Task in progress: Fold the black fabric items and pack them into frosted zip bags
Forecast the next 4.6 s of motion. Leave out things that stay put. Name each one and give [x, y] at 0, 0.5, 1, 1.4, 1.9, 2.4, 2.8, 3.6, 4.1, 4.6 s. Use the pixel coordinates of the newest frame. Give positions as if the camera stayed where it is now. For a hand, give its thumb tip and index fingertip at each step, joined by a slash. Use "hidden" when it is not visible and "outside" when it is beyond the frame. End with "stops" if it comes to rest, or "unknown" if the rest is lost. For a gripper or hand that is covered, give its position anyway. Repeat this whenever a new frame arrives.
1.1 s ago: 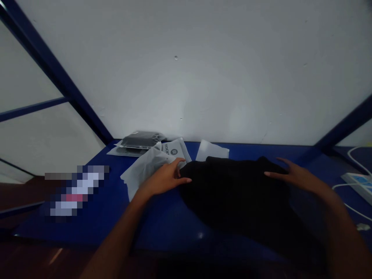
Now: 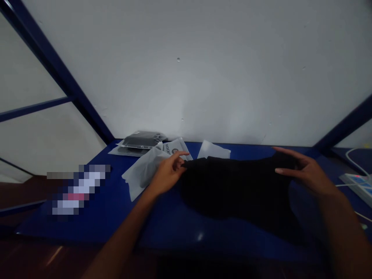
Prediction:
black fabric garment: [239, 194] [241, 186] [232, 192] [228, 195] [228, 196] [232, 197] [237, 201] [233, 200] [233, 202] [228, 201]
left hand: [185, 168]/[190, 155] [184, 158]/[183, 157] [180, 154]/[178, 158] [185, 171]/[178, 163] [181, 172]/[178, 162] [184, 174]/[190, 157] [212, 210]/[222, 188] [188, 186]/[191, 189] [200, 197]/[196, 189] [193, 187]/[197, 162]
right hand: [274, 168]/[273, 149] [294, 159]/[297, 141] unknown

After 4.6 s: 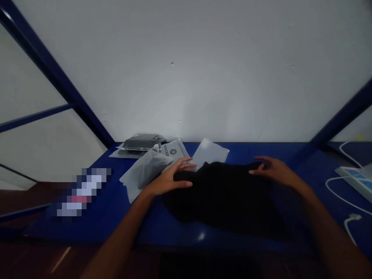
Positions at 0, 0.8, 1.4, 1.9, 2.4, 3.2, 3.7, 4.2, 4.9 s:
black fabric garment: [226, 198] [221, 199] [220, 200] [236, 197] [238, 196] [235, 201] [233, 204] [226, 206] [226, 206]
left hand: [190, 185]/[194, 161] [181, 184]/[176, 185] [183, 185]/[179, 183] [210, 215]/[222, 194] [222, 226]/[227, 199] [217, 225]/[225, 195] [209, 222]/[223, 190] [207, 195]/[216, 190] [204, 186]/[213, 181]
right hand: [250, 170]/[251, 159] [259, 179]/[246, 162] [249, 179]/[250, 167] [247, 173]/[245, 164] [245, 169]/[242, 157] [228, 182]/[225, 162] [228, 182]/[222, 167] [230, 193]/[221, 169] [229, 194]/[220, 171]

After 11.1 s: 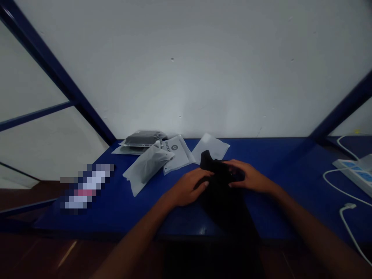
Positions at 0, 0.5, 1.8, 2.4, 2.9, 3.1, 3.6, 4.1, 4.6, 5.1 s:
black fabric garment: [225, 201] [225, 200] [225, 200] [225, 200] [225, 200] [225, 200] [225, 201] [224, 202] [224, 199] [223, 186]
left hand: [208, 183]/[215, 179] [208, 183]/[215, 178] [208, 184]/[215, 179] [208, 184]/[215, 179] [208, 184]/[215, 179] [208, 185]/[215, 179] [208, 185]/[216, 179] [208, 187]/[215, 180] [208, 186]/[214, 181] [206, 189]/[210, 171]
right hand: [228, 186]/[220, 164] [228, 186]/[219, 164] [228, 184]/[220, 164] [227, 184]/[220, 164] [228, 184]/[220, 164] [228, 184]/[220, 164] [228, 184]/[220, 164] [227, 184]/[221, 164] [223, 186]/[218, 171] [224, 169]/[216, 159]

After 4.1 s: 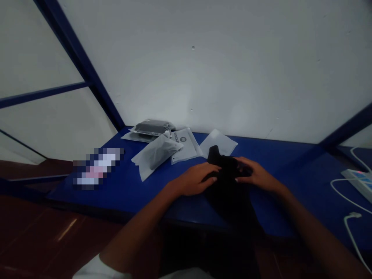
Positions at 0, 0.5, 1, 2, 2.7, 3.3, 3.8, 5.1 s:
black fabric garment: [230, 195] [230, 193] [230, 181] [230, 176] [235, 172] [230, 171] [233, 175] [225, 158]
left hand: [216, 179]/[224, 174] [216, 178]/[222, 175] [213, 181]/[219, 165] [208, 185]/[222, 167] [203, 167]/[205, 161] [199, 146]/[195, 143] [193, 160]/[196, 148] [193, 150]/[192, 150]
right hand: [234, 179]/[229, 160] [229, 181]/[226, 166] [232, 165]/[225, 154] [236, 168]/[226, 154] [254, 151]/[254, 145] [249, 147]/[252, 144] [258, 145]/[263, 138] [261, 153]/[259, 153]

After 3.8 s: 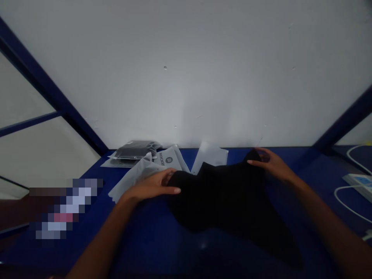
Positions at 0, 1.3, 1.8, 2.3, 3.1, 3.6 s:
black fabric garment: [227, 200] [215, 180] [219, 181] [224, 200] [222, 213] [218, 201]
left hand: [177, 191]/[181, 173] [178, 177]/[177, 175] [182, 178]/[177, 171] [178, 193]/[191, 171] [210, 205]/[207, 198] [200, 195]/[197, 196]
right hand: [250, 159]/[255, 148] [254, 171]/[252, 170] [249, 166]/[249, 166] [240, 197]/[227, 182] [233, 186]/[228, 176] [229, 182]/[223, 170]

